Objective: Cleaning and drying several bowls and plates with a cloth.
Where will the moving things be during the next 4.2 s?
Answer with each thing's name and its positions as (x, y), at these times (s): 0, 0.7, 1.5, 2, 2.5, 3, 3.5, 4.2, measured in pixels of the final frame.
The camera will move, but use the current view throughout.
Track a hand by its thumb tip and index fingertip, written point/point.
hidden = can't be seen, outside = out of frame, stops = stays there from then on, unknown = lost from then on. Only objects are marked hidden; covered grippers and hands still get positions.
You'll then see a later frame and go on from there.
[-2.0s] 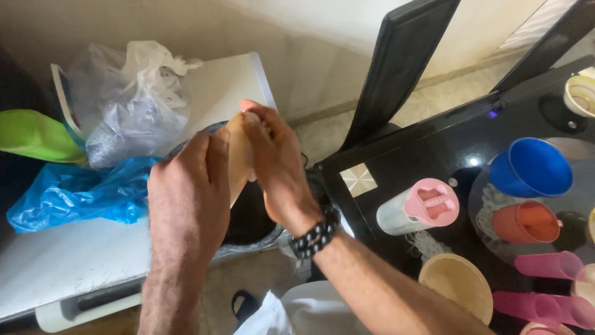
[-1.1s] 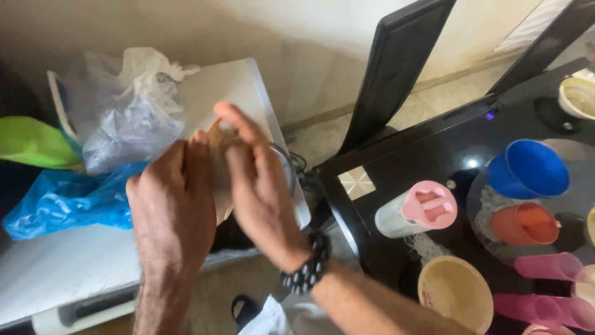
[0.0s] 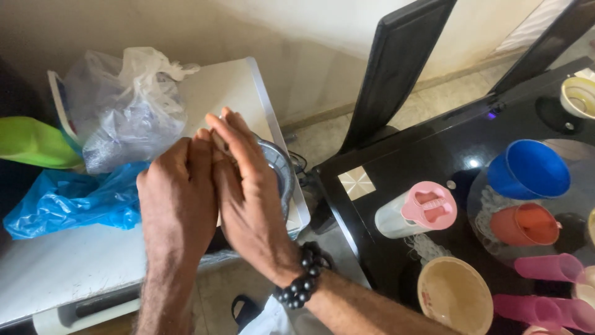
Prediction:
beige bowl with flower print: (214, 172) (227, 188) (209, 176) (184, 153) (225, 159) (215, 199) (238, 212) (237, 194)
small white cloth: hidden (235, 133) (239, 164) (241, 184) (248, 166) (254, 151) (275, 151) (223, 200)
left hand: (201, 137)/(204, 167) (203, 150)/(223, 165) (183, 140)/(209, 161) (134, 138)/(164, 126) (216, 143)/(213, 156) (239, 187)/(239, 168) (201, 191)/(193, 172) (196, 175)/(202, 179)
right hand: (219, 154)/(213, 124) (238, 121)/(226, 125) (241, 132)/(227, 135) (247, 161)/(237, 149) (260, 116)/(240, 123) (239, 165)/(235, 159) (247, 165)/(255, 163) (224, 216)/(209, 173)

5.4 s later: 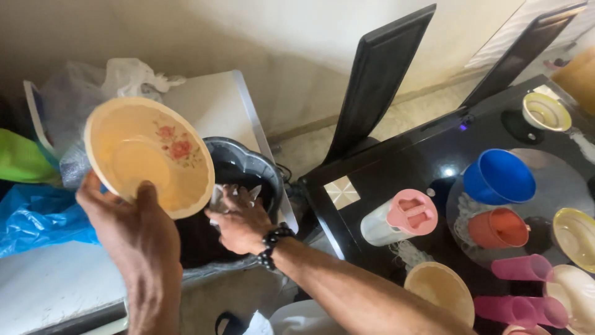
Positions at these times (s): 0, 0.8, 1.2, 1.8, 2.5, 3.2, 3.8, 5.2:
beige bowl with flower print: (149, 158) (187, 164) (171, 169) (180, 158) (180, 153) (181, 153) (182, 156) (186, 161)
small white cloth: (228, 200) (217, 224) (212, 225) (228, 208) (231, 207) (237, 189) (239, 195) (238, 198)
left hand: (147, 184)/(104, 168) (176, 187)/(160, 184) (157, 189)/(156, 179) (162, 179)/(163, 172) (158, 175)/(164, 167) (155, 175)/(166, 165) (156, 176)/(167, 170) (159, 181)/(169, 178)
right hand: (225, 237)/(206, 209) (235, 234)/(231, 220) (209, 223)/(214, 216) (218, 192)/(214, 196) (223, 212)/(215, 204) (225, 183)/(231, 199) (215, 191)/(224, 200) (224, 194)/(226, 192)

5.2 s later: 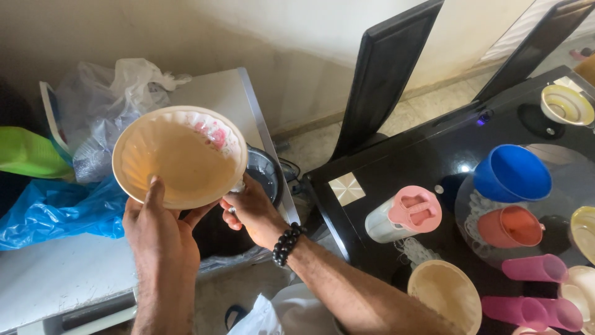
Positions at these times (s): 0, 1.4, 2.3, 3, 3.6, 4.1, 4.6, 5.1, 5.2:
small white cloth: (234, 195) (232, 187) (240, 182) (229, 197) (233, 197) (243, 181) (247, 178) (245, 180) (239, 201)
left hand: (152, 178)/(164, 175) (141, 178)/(151, 164) (144, 179)/(151, 169) (146, 180)/(152, 169) (146, 178)/(154, 168) (146, 177)/(155, 167) (144, 177)/(156, 164) (145, 177)/(158, 167) (147, 179)/(155, 171)
right hand: (220, 192)/(223, 190) (217, 185)/(226, 199) (227, 172)/(235, 198) (215, 202)/(214, 180) (221, 196)/(214, 183) (232, 167)/(242, 191) (232, 161)/(248, 190) (230, 165)/(244, 190) (227, 173)/(223, 183)

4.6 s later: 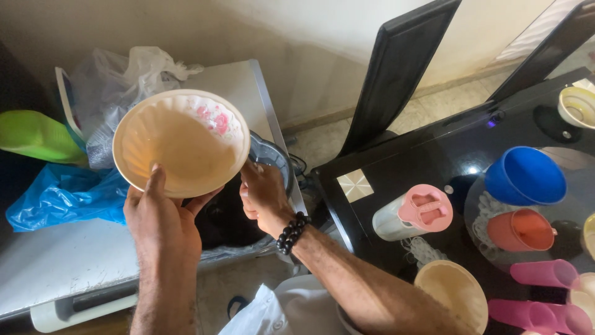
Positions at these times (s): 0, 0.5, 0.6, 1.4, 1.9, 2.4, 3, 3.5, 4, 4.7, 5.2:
beige bowl with flower print: (181, 144) (183, 145) (183, 146) (202, 166) (203, 171) (191, 165) (192, 171) (179, 167) (203, 162) (196, 157) (216, 170)
small white cloth: (255, 171) (252, 173) (245, 194) (206, 167) (220, 170) (218, 172) (191, 196) (199, 174) (188, 177) (182, 177) (207, 166)
left hand: (153, 165)/(164, 153) (153, 165)/(166, 156) (155, 168)/(163, 160) (182, 168)/(176, 166) (170, 159)/(168, 155) (157, 157)/(157, 151) (151, 154)/(161, 150) (125, 143)/(149, 143) (149, 146)/(175, 151) (145, 145)/(163, 146) (182, 153)/(180, 154)
right hand: (240, 154)/(255, 183) (238, 158)/(251, 183) (235, 165)/(230, 175) (192, 177)/(212, 146) (222, 160)/(212, 165) (209, 194)/(196, 179) (215, 210)/(181, 199) (211, 200)/(186, 186) (193, 191)/(179, 165) (190, 193)/(182, 166) (193, 168)/(189, 148)

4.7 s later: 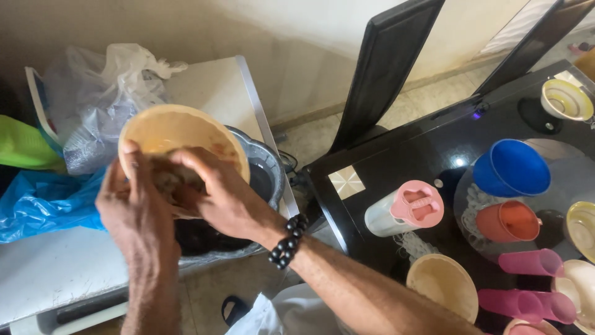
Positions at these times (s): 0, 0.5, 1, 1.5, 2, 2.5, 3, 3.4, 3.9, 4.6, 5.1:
beige bowl with flower print: (184, 158) (205, 170) (209, 173) (196, 179) (195, 185) (194, 183) (196, 177) (195, 176) (194, 181) (188, 178) (158, 152)
small white cloth: (169, 179) (195, 167) (199, 161) (226, 170) (245, 131) (208, 142) (173, 170) (198, 165) (221, 161) (204, 141) (207, 186)
left hand: (128, 147)/(148, 147) (168, 154)/(166, 155) (181, 150)/(175, 151) (169, 164)/(134, 154) (164, 162)/(166, 169) (185, 160)/(183, 158) (172, 175)/(175, 161) (178, 158)/(171, 155) (179, 162)/(174, 164) (176, 156)/(180, 153) (119, 155)/(140, 139)
right hand: (178, 196)/(169, 168) (181, 170)/(176, 148) (202, 156)/(194, 138) (198, 186)/(193, 174) (263, 107)/(243, 97) (206, 144)/(207, 127) (172, 174)/(162, 145) (225, 133)/(222, 119) (226, 136)/(215, 124) (195, 147)/(192, 115) (215, 162)/(212, 151)

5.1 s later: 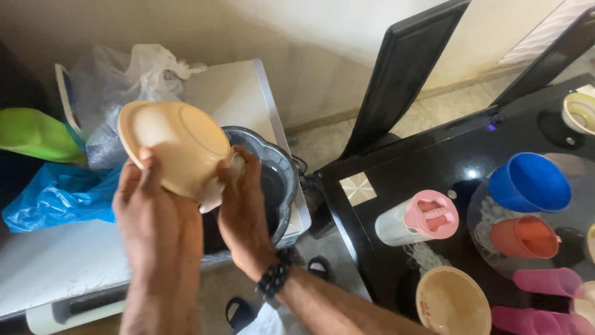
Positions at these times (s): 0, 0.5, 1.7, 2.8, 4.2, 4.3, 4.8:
beige bowl with flower print: (177, 149) (209, 150) (184, 161) (220, 167) (220, 154) (219, 154) (218, 202)
small white cloth: (221, 184) (242, 129) (172, 161) (233, 122) (231, 144) (241, 149) (251, 145)
left hand: (141, 150)/(160, 135) (180, 152)/(197, 146) (142, 153)/(177, 144) (190, 152)/(211, 152) (213, 148)/(214, 147) (214, 175)/(212, 164) (210, 164)/(187, 112)
right hand: (231, 161)/(227, 150) (246, 114)/(242, 94) (173, 177)/(178, 163) (247, 102)/(237, 93) (218, 142)/(238, 118) (221, 133)/(246, 112) (236, 161)/(229, 146)

